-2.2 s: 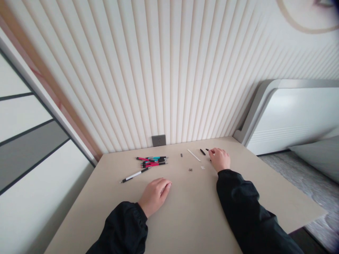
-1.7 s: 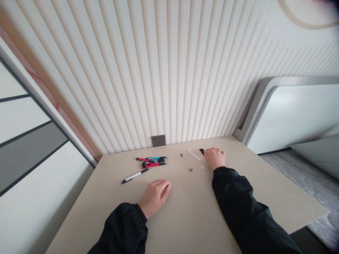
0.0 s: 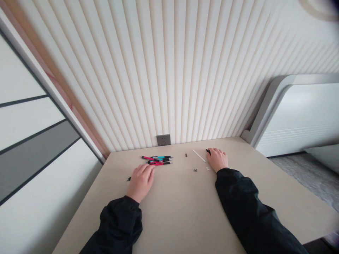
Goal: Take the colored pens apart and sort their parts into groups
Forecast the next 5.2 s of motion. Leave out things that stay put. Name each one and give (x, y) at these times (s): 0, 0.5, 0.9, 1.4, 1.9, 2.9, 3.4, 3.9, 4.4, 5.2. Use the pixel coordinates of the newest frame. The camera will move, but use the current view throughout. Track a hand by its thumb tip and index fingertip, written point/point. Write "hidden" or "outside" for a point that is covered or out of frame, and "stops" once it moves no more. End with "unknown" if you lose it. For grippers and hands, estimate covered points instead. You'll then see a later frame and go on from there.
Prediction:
white pen barrel: (130, 179) (136, 175) (136, 174) (145, 185) hidden hidden hidden hidden hidden hidden
black pen grip: (149, 169) (149, 169) (150, 167) (161, 176) (171, 187) stops
silver pen tip: (155, 167) (154, 167) (155, 165) (167, 175) hidden hidden hidden hidden hidden hidden
left hand: (154, 172)/(156, 170) (146, 172)/(146, 172) (146, 170)/(148, 169) (159, 179)/(161, 175) (168, 189)/(168, 189) (168, 188)/(171, 184) stops
right hand: (209, 153)/(209, 151) (210, 153)/(209, 148) (212, 153)/(210, 147) (168, 178)/(167, 180) (173, 182)/(176, 192) (173, 180)/(176, 191) (173, 181)/(175, 190) (173, 182)/(171, 182) (174, 181)/(175, 186) (174, 180)/(178, 189)

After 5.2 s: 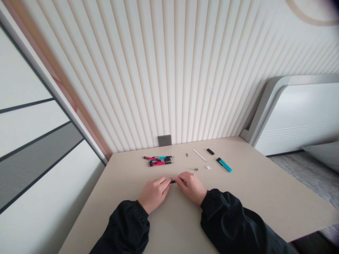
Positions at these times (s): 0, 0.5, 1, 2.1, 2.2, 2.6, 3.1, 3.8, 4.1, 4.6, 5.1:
silver pen tip: hidden hidden hidden hidden hidden hidden (175, 178) (177, 178) (183, 170) (202, 166) (198, 169)
right hand: (176, 178)/(180, 187) (176, 181)/(174, 182) (176, 179)/(175, 183) (176, 180)/(175, 183) (176, 181)/(174, 182) (177, 179)/(174, 181) (177, 180)/(175, 179) (178, 179)/(175, 178) (186, 171)/(181, 170) (203, 165)/(202, 167) (200, 170)/(197, 168)

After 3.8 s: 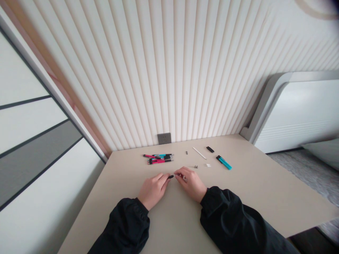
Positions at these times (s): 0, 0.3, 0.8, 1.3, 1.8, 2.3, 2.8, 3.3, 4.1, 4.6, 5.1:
silver pen tip: (176, 176) (182, 168) (202, 164) (198, 166) (195, 166) (194, 167) stops
right hand: (177, 177)/(174, 176) (185, 169)/(180, 168) (203, 163)/(201, 165) (199, 167)/(197, 166) (197, 166)/(196, 167) (196, 167)/(195, 167) (194, 167)/(193, 167) (195, 169)/(193, 165) (185, 174)/(182, 171) (180, 177)/(182, 184) (179, 180)/(181, 182)

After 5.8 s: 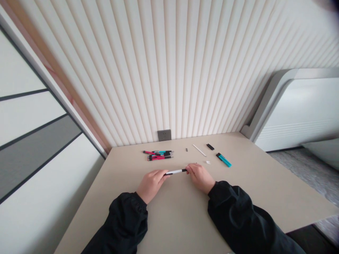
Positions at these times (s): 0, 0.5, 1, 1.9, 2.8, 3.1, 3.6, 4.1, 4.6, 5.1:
black pen grip: (184, 170) (182, 169) (184, 174) (183, 170) (174, 178) (175, 177) (174, 178) (176, 178) (174, 178) (176, 176)
left hand: (167, 176)/(169, 173) (166, 175)/(169, 170) (168, 178)/(168, 175) (164, 173)/(165, 173) (173, 181)/(173, 178) stops
right hand: (188, 167)/(188, 175) (185, 168)/(184, 171) (183, 174)/(182, 177) (185, 169)/(183, 174) (177, 177)/(175, 177) (177, 180)/(176, 176) (178, 179)/(176, 178) (178, 181)/(176, 175) (179, 178)/(175, 178) (178, 180)/(174, 168)

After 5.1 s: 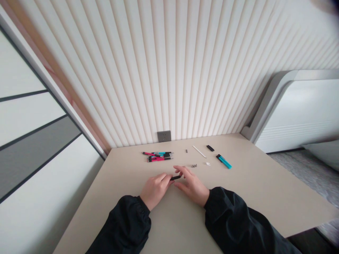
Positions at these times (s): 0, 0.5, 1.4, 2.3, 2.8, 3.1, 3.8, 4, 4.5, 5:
black pen grip: (176, 178) (180, 171) (216, 146) (212, 147) stops
small metal spring: hidden hidden (177, 173) (177, 173) (177, 174) (181, 165) (188, 150) stops
right hand: (178, 182)/(174, 170) (184, 173)/(181, 170) (219, 147)/(219, 148) (215, 148)/(213, 144) (179, 175)/(177, 175) (193, 153)/(193, 155) (191, 153)/(190, 152) (190, 153)/(188, 151) stops

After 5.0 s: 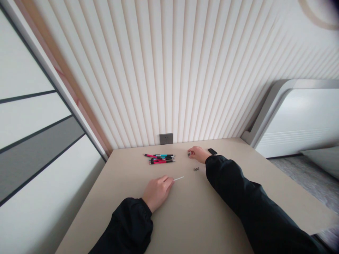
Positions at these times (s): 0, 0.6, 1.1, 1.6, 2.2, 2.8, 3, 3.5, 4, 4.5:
white ink refill: (179, 179) (179, 178) (179, 179) (179, 179) (178, 179) (178, 178) (178, 179) (179, 178) (177, 178) (205, 152)
right hand: (190, 157)/(188, 154) (190, 157)/(187, 154) (188, 157)/(186, 155) (189, 157)/(187, 155) (189, 157)/(188, 155) (190, 157)/(188, 155) (190, 157)/(188, 155) (188, 158)/(184, 156) (185, 178)/(180, 178) (212, 156)/(210, 156)

